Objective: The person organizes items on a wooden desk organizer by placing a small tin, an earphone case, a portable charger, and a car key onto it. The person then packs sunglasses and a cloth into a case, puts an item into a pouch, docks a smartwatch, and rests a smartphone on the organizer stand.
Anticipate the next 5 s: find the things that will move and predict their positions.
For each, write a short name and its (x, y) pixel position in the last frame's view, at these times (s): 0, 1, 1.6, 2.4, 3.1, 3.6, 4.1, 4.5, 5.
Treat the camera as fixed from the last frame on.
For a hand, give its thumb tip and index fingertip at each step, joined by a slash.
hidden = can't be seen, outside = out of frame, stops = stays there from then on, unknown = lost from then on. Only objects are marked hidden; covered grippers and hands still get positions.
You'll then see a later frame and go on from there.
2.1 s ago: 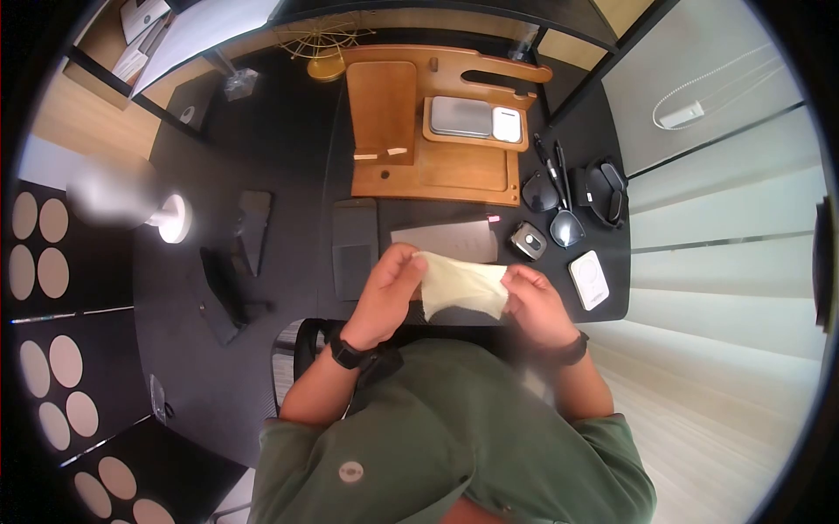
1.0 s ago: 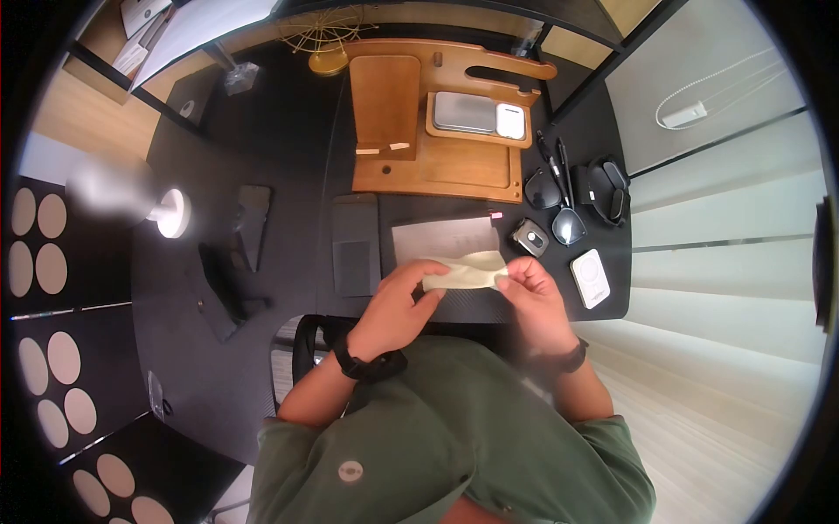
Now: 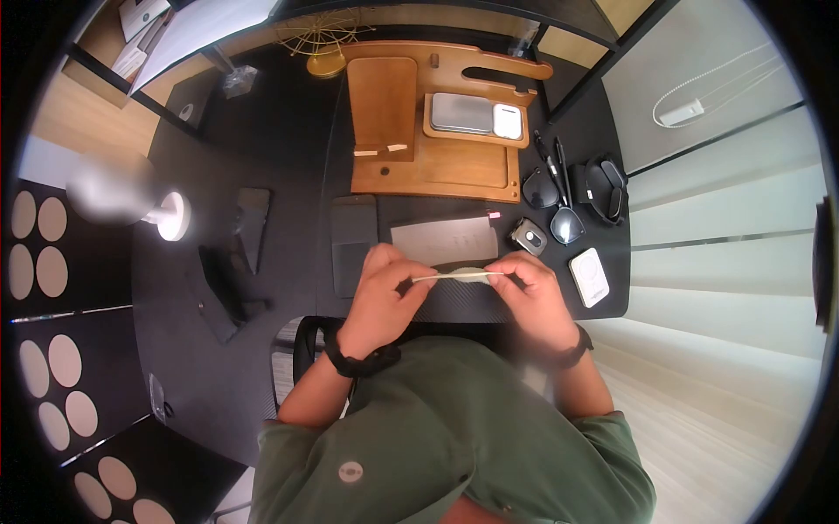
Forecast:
pale yellow cleaning cloth: (463, 275) (461, 268) (462, 266) (461, 266) (445, 282) (446, 306) (446, 310) (437, 287) (453, 270)
left hand: (427, 280)/(428, 268) (427, 255)/(425, 258) (426, 250)/(432, 265) (424, 250)/(433, 264) (449, 297)/(437, 294) (440, 313)/(429, 306) (444, 296)/(439, 286) (415, 262)/(413, 259) (412, 263)/(409, 260)
right hand: (491, 278)/(490, 268) (493, 255)/(488, 251) (499, 252)/(496, 256) (499, 252)/(496, 259) (470, 292)/(462, 254) (451, 302)/(450, 296) (449, 295)/(452, 293) (458, 299)/(460, 298) (485, 261)/(483, 264)

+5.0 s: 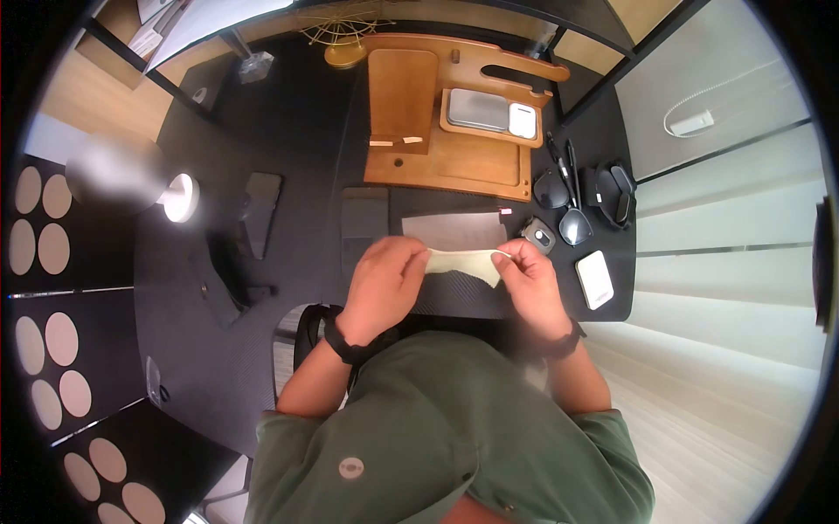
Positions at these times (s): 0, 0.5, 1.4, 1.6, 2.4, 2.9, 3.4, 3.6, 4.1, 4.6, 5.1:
pale yellow cleaning cloth: (463, 263) (455, 250) (453, 235) (457, 236) (459, 235) (459, 237) (459, 236) (459, 237) (455, 233) (456, 238) (449, 241)
left hand: (423, 254)/(420, 251) (424, 245)/(421, 242) (434, 271)/(432, 245) (448, 283)/(451, 248) (449, 277)/(444, 237) (449, 276)/(448, 227) (451, 280)/(452, 229) (452, 291)/(451, 238) (457, 299)/(456, 245) (450, 294)/(446, 247) (434, 283)/(438, 255)
right hand: (494, 257)/(492, 260) (487, 236)/(493, 233) (488, 255)/(492, 239) (474, 273)/(477, 250) (475, 276)/(477, 247) (476, 274)/(477, 245) (477, 277)/(479, 248) (481, 278)/(483, 250) (473, 279)/(469, 244) (471, 278)/(477, 240) (523, 267)/(529, 235)

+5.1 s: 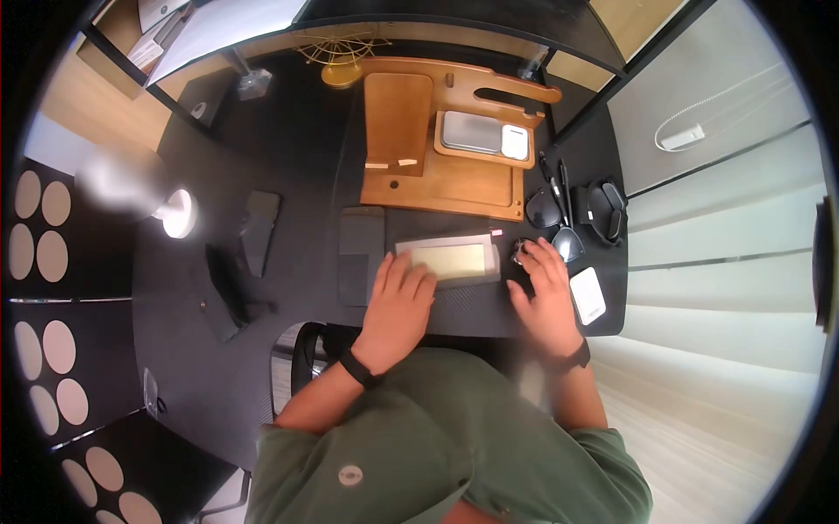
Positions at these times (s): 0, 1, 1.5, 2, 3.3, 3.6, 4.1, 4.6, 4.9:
black sunglasses: (556, 227) (554, 226) (576, 222) (470, 268) (446, 270) (446, 270) (446, 270) hidden hidden
left hand: (429, 302)/(433, 276) (416, 299)/(422, 277) (410, 295)/(411, 268) (408, 297)/(405, 256) (410, 297)/(410, 255) (413, 299)/(409, 255) (417, 294)/(399, 229) (419, 296)/(414, 286) (420, 295)/(414, 287)
right hand: (515, 286)/(521, 255) (576, 250)/(585, 236) (595, 249)/(600, 244) (500, 284)/(502, 264) (491, 270)/(479, 252) (489, 288)/(488, 259) (486, 291)/(509, 238) (484, 295)/(492, 265) (483, 291)/(491, 262)

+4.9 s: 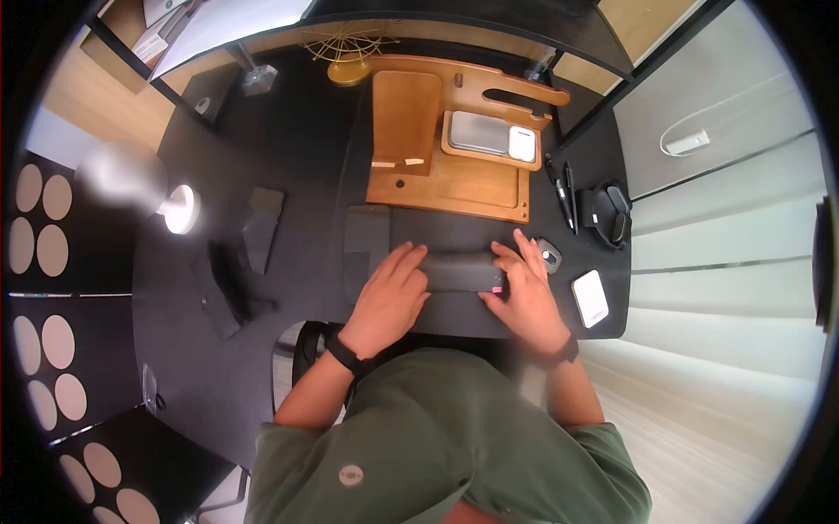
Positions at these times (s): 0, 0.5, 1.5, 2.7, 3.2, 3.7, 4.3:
gray folding glasses case: (456, 272) (452, 285) (558, 253) (546, 196) (547, 188) stops
left hand: (424, 295)/(419, 287) (427, 303)/(419, 296) (437, 315)/(440, 295) (446, 316)/(450, 300) (445, 315)/(449, 300) (445, 315)/(450, 300) (394, 299)/(393, 281)
right hand: (487, 293)/(497, 263) (469, 323)/(480, 275) (568, 304)/(580, 256) (543, 231)/(562, 200) (540, 228)/(560, 193) (540, 226)/(559, 190) (542, 271)/(555, 244)

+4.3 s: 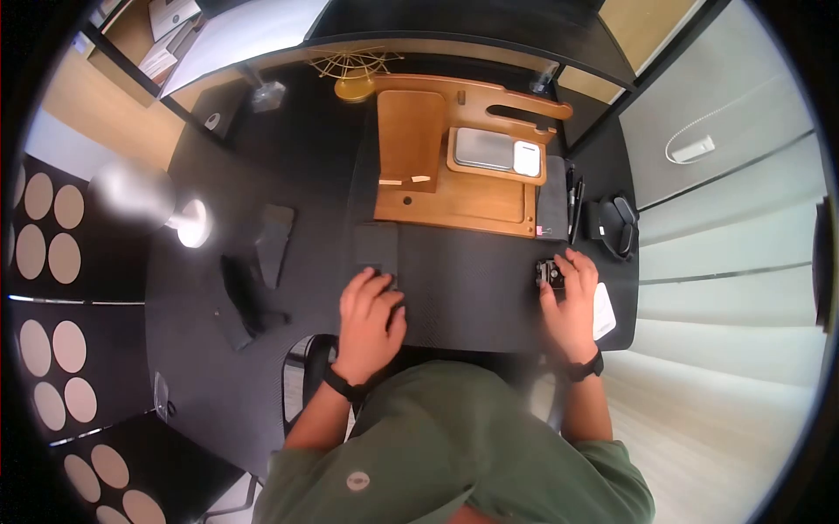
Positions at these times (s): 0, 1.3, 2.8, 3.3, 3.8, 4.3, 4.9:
white portable charger: (603, 312) (597, 311) (457, 187) stops
silver and black earphone case: (549, 274) (549, 274) (549, 274) (549, 274) (549, 274) (549, 274) (526, 275)
left hand: (402, 314)/(400, 297) (383, 305)/(371, 277) stops
right hand: (547, 285)/(560, 258) (591, 328)/(613, 300) (448, 209)/(471, 179) (445, 208)/(468, 176) (457, 220)/(475, 188) (548, 302)/(564, 265) (525, 299)/(540, 258)

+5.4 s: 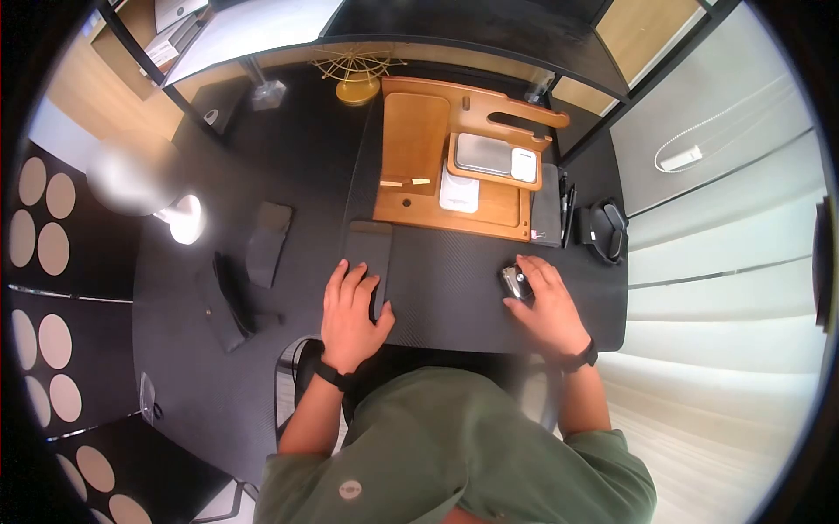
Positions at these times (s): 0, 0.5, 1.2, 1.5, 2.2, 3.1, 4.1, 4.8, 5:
silver and black earphone case: (516, 282) (497, 242) (492, 204) stops
right hand: (509, 304)/(521, 258) (480, 263)/(500, 227) (487, 221)/(506, 187) (485, 216)/(506, 185) (490, 235)/(512, 201) (581, 235)/(585, 214) (566, 202)/(581, 199) stops

